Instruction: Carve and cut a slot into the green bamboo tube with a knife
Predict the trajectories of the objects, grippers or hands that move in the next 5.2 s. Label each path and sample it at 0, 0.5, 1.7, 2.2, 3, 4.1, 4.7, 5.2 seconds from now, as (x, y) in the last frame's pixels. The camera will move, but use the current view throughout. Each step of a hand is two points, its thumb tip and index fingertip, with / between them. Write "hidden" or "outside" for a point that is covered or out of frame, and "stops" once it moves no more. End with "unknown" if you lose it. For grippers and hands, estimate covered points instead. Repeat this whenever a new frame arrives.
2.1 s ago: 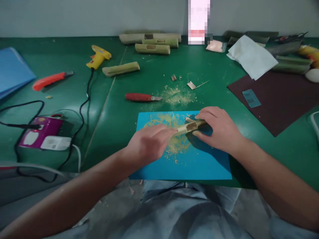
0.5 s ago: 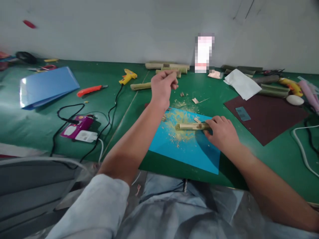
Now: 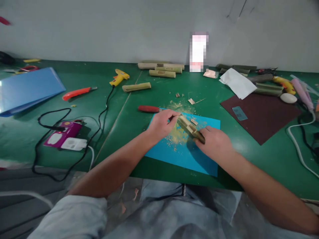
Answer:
small dark piece of sandpaper: (171, 118) hidden (174, 120) (174, 122) (177, 124) (175, 119) (177, 125) (175, 119)
left hand: (178, 117)/(181, 116) (181, 122)/(183, 123) stops

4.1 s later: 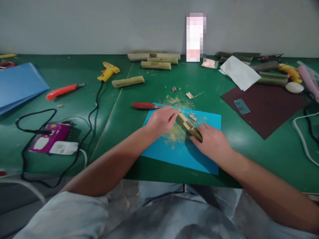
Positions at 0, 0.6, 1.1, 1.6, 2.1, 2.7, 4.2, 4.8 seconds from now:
small dark piece of sandpaper: (171, 117) (175, 123) (171, 116) (171, 115) (171, 116) (171, 116) hidden (172, 126)

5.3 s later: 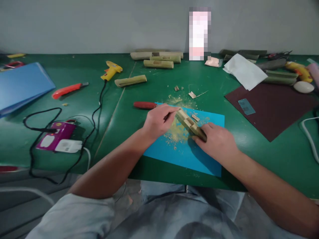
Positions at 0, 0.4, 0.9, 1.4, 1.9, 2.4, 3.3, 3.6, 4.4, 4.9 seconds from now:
small dark piece of sandpaper: (168, 116) (170, 114) (176, 125) (176, 129) (176, 128) (174, 125) (168, 110) (165, 110) (162, 114) (159, 117)
left hand: (175, 112)/(179, 111) (177, 111)/(180, 110) (179, 118)/(182, 117) (180, 119)/(183, 119) (179, 119)/(182, 119) (180, 119)/(183, 119) (177, 110)/(180, 111) (175, 109)/(177, 111) (169, 110)/(174, 108) (166, 111)/(172, 108)
right hand: (196, 135)/(202, 134) (199, 133)/(202, 132) (198, 133)/(200, 133) (197, 134)/(200, 135) (197, 134)/(200, 136) (197, 134)/(200, 136) (196, 134)/(200, 131) (197, 129)/(199, 123) (175, 113)/(181, 110) (185, 106)/(187, 107)

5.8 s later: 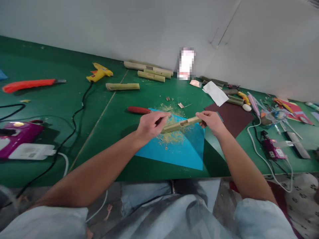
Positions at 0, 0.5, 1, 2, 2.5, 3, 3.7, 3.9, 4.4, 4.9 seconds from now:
small dark piece of sandpaper: (159, 121) (167, 126) (167, 127) (162, 121) (162, 119) (168, 125) (170, 125) (167, 120) (165, 122) (168, 124)
left hand: (166, 117)/(169, 116) (174, 124)/(176, 125) (174, 125)/(176, 126) (169, 118)/(171, 117) (167, 117)/(168, 116) (172, 120)/(172, 122) (173, 121)/(173, 122) (173, 122)/(173, 123) (171, 120)/(172, 120) (173, 121)/(175, 120)
right hand: (195, 113)/(198, 119) (194, 127)/(197, 131) (194, 126)/(195, 130) (188, 136)/(189, 134) (184, 136)/(187, 135) (184, 136)/(188, 136) (184, 136)/(188, 136) (184, 136)/(188, 136) (187, 136)/(190, 136) (185, 132)/(189, 127)

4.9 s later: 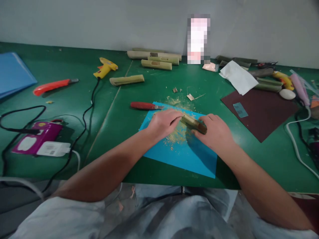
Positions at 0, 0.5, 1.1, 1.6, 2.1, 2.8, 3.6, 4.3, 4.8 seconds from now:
left hand: (179, 118)/(182, 116) (180, 119)/(185, 117) (181, 118)/(184, 117) (181, 119)/(184, 118) (181, 119)/(184, 118) (180, 119)/(183, 118) (182, 121)/(186, 121) stops
right hand: (195, 130)/(199, 124) (193, 125)/(195, 126) stops

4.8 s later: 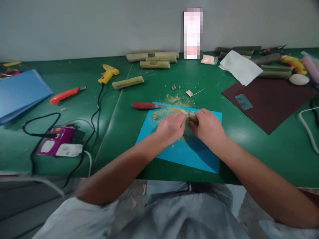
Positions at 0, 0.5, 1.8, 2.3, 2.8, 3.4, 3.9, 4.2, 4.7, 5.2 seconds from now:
green bamboo tube with a slot: (189, 118) (190, 120) (195, 121) (192, 120) (196, 122) (196, 121) (193, 119) stops
right hand: (194, 120)/(195, 121) (194, 120)/(195, 121) (197, 125)/(200, 127) stops

